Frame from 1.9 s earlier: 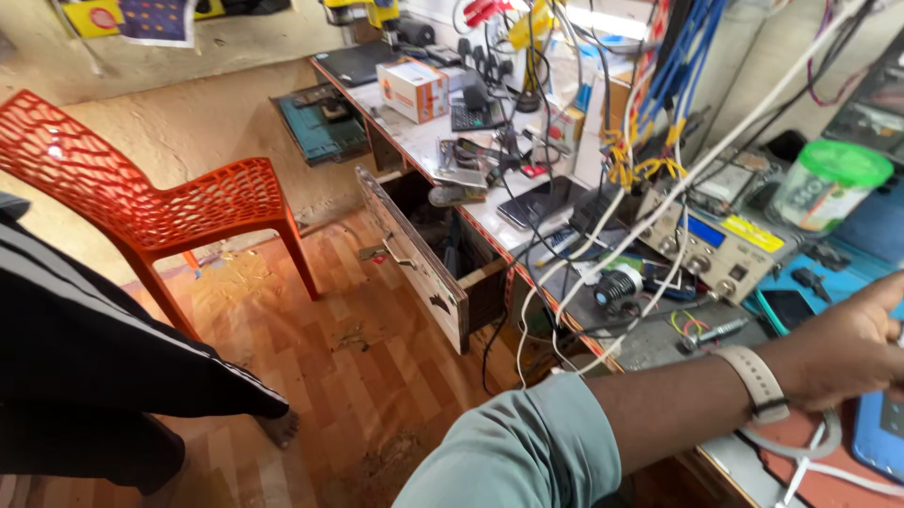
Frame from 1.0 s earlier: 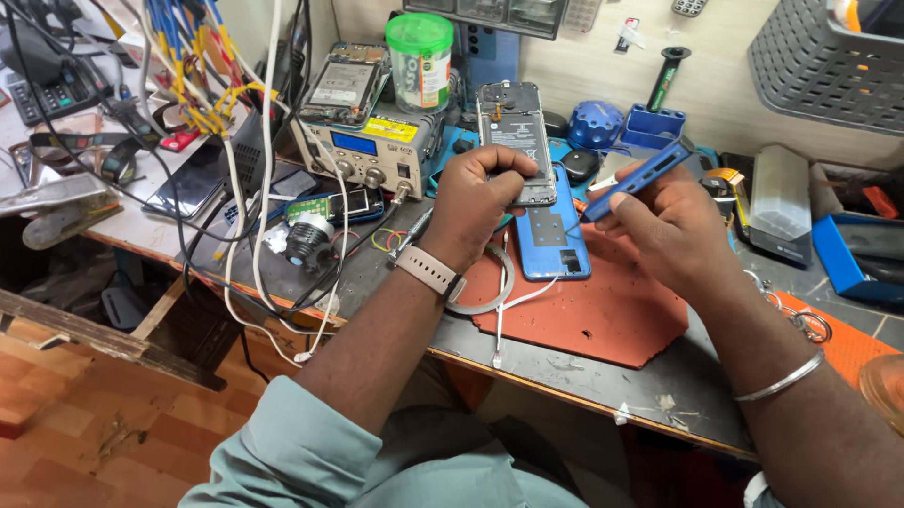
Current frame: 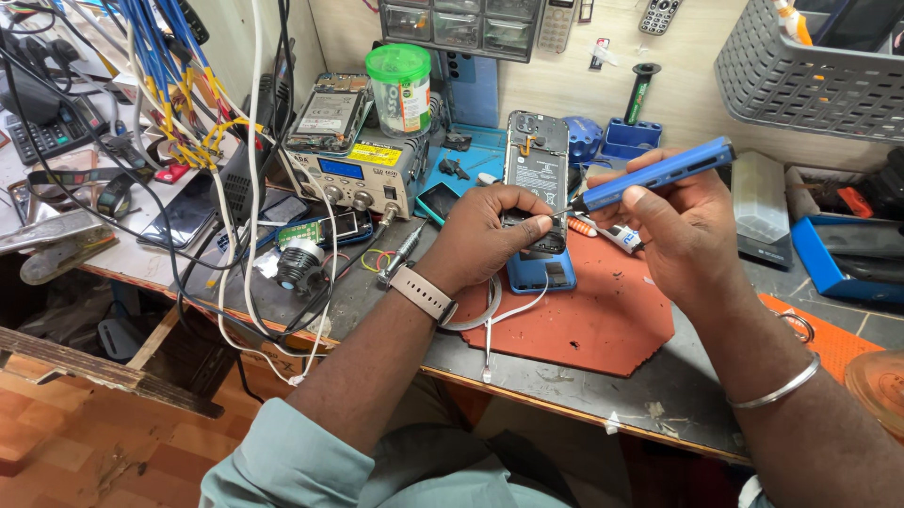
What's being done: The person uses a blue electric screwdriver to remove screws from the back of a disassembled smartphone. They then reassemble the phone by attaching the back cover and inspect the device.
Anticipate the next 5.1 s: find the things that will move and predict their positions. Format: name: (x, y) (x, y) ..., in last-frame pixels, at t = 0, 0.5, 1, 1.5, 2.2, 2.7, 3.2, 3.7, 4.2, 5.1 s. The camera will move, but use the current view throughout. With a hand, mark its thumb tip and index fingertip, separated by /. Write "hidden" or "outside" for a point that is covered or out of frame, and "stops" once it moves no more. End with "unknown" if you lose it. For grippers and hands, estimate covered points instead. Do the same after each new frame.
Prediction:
opened smartphone with exposed battery: (537, 179) (534, 180) (526, 166) (525, 167) (527, 164) (527, 162) (526, 161) (527, 160) (526, 159) (501, 154)
blue electric screwdriver: (653, 175) (651, 176) (645, 184) (639, 187) (640, 187) (637, 187) (637, 189) (637, 188) (632, 188) (614, 209)
left hand: (549, 224)/(549, 220) (548, 225)/(547, 214) (533, 229)/(539, 197) (536, 229)/(541, 198) (538, 229)/(542, 195) (536, 228)/(542, 190) (537, 226)/(541, 186) (537, 229)/(540, 187) (539, 231)/(541, 184) (513, 210)/(525, 184)
right hand: (634, 197)/(635, 166) (631, 199)/(634, 168) (623, 206)/(624, 178) (617, 208)/(619, 182) (616, 210)/(618, 184) (613, 210)/(615, 186) (613, 210)/(615, 186) (611, 210)/(612, 185) (608, 211)/(610, 186) (595, 238)/(593, 217)

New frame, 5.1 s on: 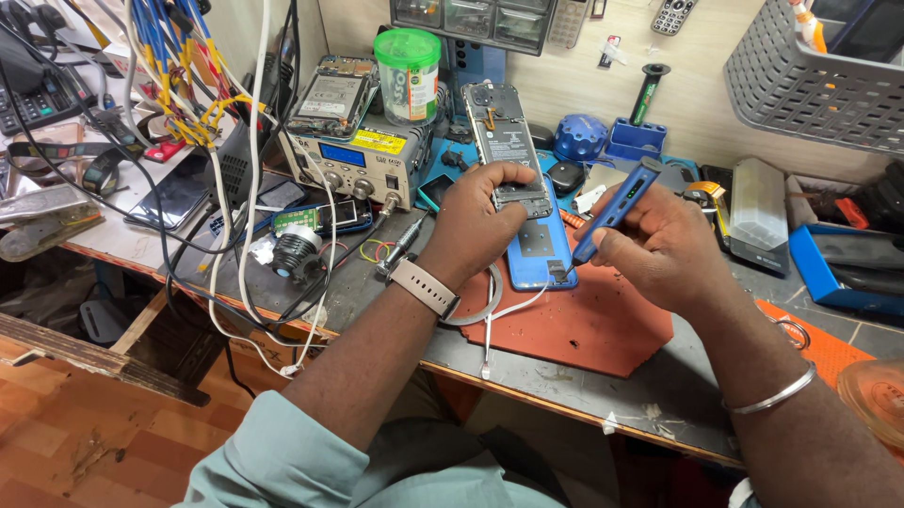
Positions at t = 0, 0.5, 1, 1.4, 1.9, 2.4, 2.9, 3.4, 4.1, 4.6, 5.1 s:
opened smartphone with exposed battery: (506, 150) (538, 165) (544, 171) (545, 171) (535, 165) (534, 160) (543, 176) (546, 178) (536, 169) stops
blue electric screwdriver: (617, 210) (667, 176) (665, 177) (670, 175) (675, 180) (652, 187) (669, 181) (667, 182) (648, 190) (640, 193) (640, 193)
left hand: (515, 207)/(528, 181) (548, 233)/(550, 214) (557, 233)/(555, 217) (557, 229)/(557, 218) (546, 227)/(557, 201) (537, 228)/(554, 195) (558, 237)/(555, 217) (555, 230)/(550, 224) (545, 217)/(539, 213) stops
right hand: (597, 238)/(595, 217) (649, 194)/(645, 167) (642, 195)/(644, 166) (646, 194)/(647, 165) (647, 199)/(654, 171) (630, 208)/(636, 179) (642, 201)/(650, 169) (642, 202)/(651, 169) (621, 212)/(625, 184) stops

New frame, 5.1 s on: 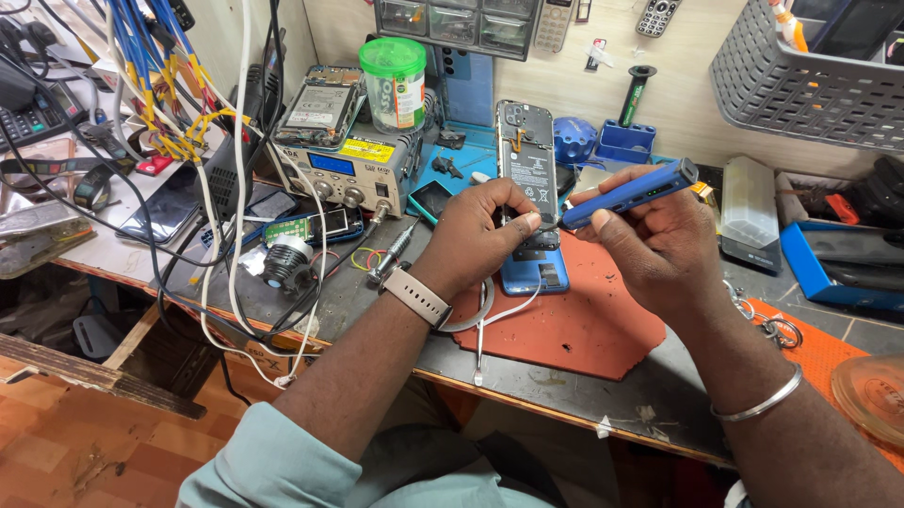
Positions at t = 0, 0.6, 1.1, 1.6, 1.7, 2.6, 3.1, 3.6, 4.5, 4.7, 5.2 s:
blue electric screwdriver: (629, 195) (627, 195) (627, 196) (628, 196) (627, 196) (646, 186) (648, 183) (657, 182) (620, 198) stops
left hand: (537, 223)/(529, 219) (537, 223)/(530, 220) (539, 222)/(531, 220) (540, 221)/(533, 219) (538, 221)/(532, 219) (537, 223)/(540, 216) (543, 228)/(544, 217) (527, 223)/(540, 188) (522, 228)/(539, 179) stops
right hand: (605, 216)/(607, 188) (605, 218)/(608, 189) (604, 218)/(606, 189) (604, 218)/(605, 189) (604, 217)/(606, 189) (619, 205)/(626, 174) (623, 201)/(630, 170) (628, 204)/(637, 173) (598, 222)/(600, 193) stops

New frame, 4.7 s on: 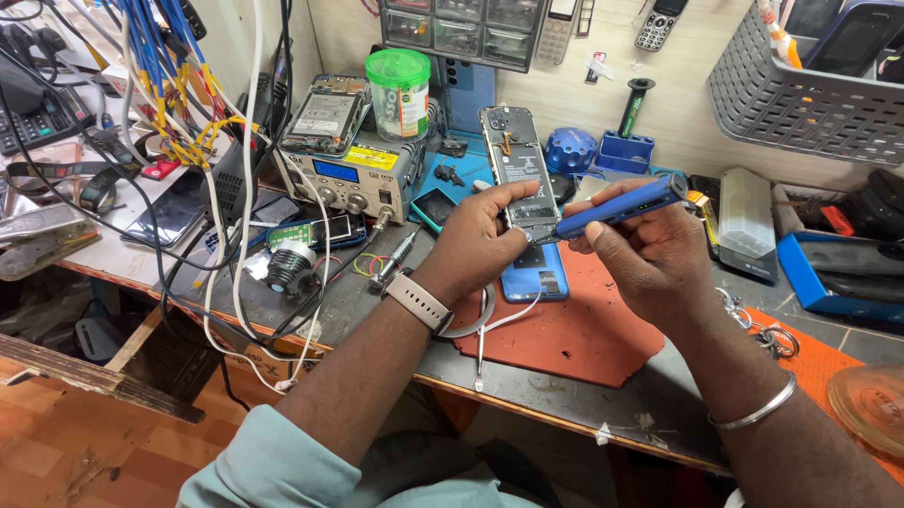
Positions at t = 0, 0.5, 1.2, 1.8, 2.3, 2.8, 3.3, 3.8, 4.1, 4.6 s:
opened smartphone with exposed battery: (518, 172) (519, 172) (519, 171) (520, 173) (489, 166) (499, 175) (495, 172) (532, 190) stops
blue electric screwdriver: (620, 207) (621, 208) (620, 207) (616, 208) (607, 210) (633, 195) (632, 196) (644, 189) stops
left hand: (523, 235)/(538, 188) (523, 236)/(541, 188) (524, 235)/(541, 186) (524, 236)/(541, 187) (502, 217)/(509, 181) (514, 216)/(519, 206) (514, 216)/(519, 203) (545, 239)/(544, 226) stops
right hand: (597, 230)/(599, 202) (597, 230)/(600, 202) (596, 231)/(598, 202) (595, 230)/(597, 202) (588, 228)/(591, 208) (608, 214)/(611, 192) (613, 210)/(617, 187) (630, 202)/(625, 178) (627, 204)/(626, 178) (623, 206)/(628, 178)

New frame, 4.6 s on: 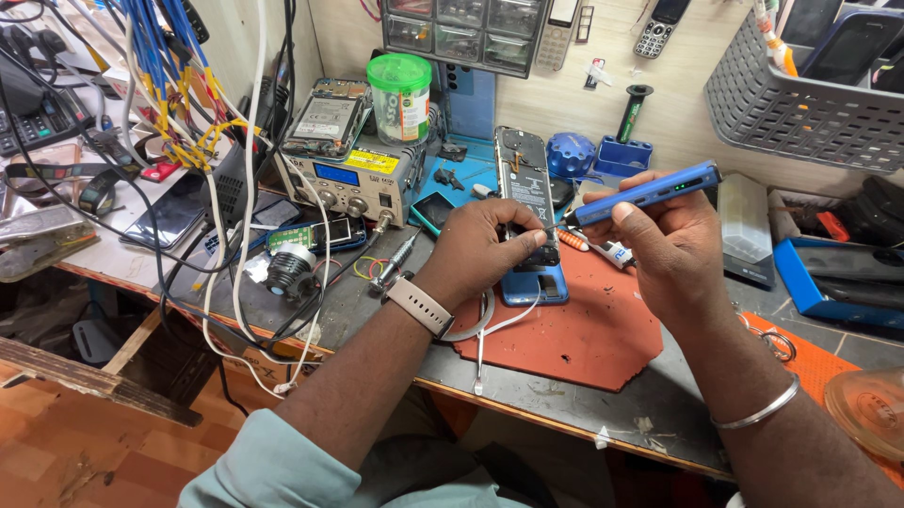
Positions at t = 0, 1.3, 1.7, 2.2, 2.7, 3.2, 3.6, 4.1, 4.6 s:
opened smartphone with exposed battery: (525, 193) (527, 178) stops
blue electric screwdriver: (643, 195) (627, 206) (632, 202) (634, 202) (632, 203) (629, 205) stops
left hand: (542, 241)/(539, 234) (523, 249)/(544, 198) stops
right hand: (622, 211)/(627, 183) (605, 224)/(605, 199) (609, 220)/(613, 194) (611, 219)/(615, 194) (610, 220)/(612, 195) (606, 225)/(610, 195) stops

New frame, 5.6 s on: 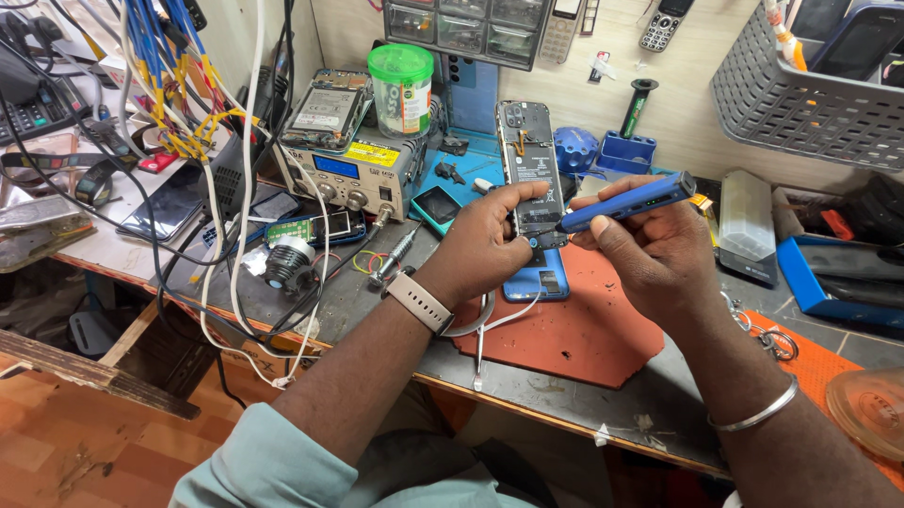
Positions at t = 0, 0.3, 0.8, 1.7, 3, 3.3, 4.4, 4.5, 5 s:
opened smartphone with exposed battery: (531, 172) (527, 172) (508, 178) (545, 195) stops
blue electric screwdriver: (626, 203) (633, 202) (621, 220) (659, 190) (633, 205) (631, 205) (658, 194) stops
left hand: (526, 245)/(546, 190) (524, 238)/(541, 187) (512, 223)/(525, 202) (552, 246)/(547, 236) (550, 265)/(553, 209) (551, 265)/(555, 208) (548, 240)/(542, 236) stops
right hand: (603, 225)/(607, 194) (608, 223)/(612, 195) (606, 242)/(602, 217) (638, 207)/(641, 178) (608, 228)/(614, 196) (605, 227)/(609, 196) (633, 211)/(640, 182) stops

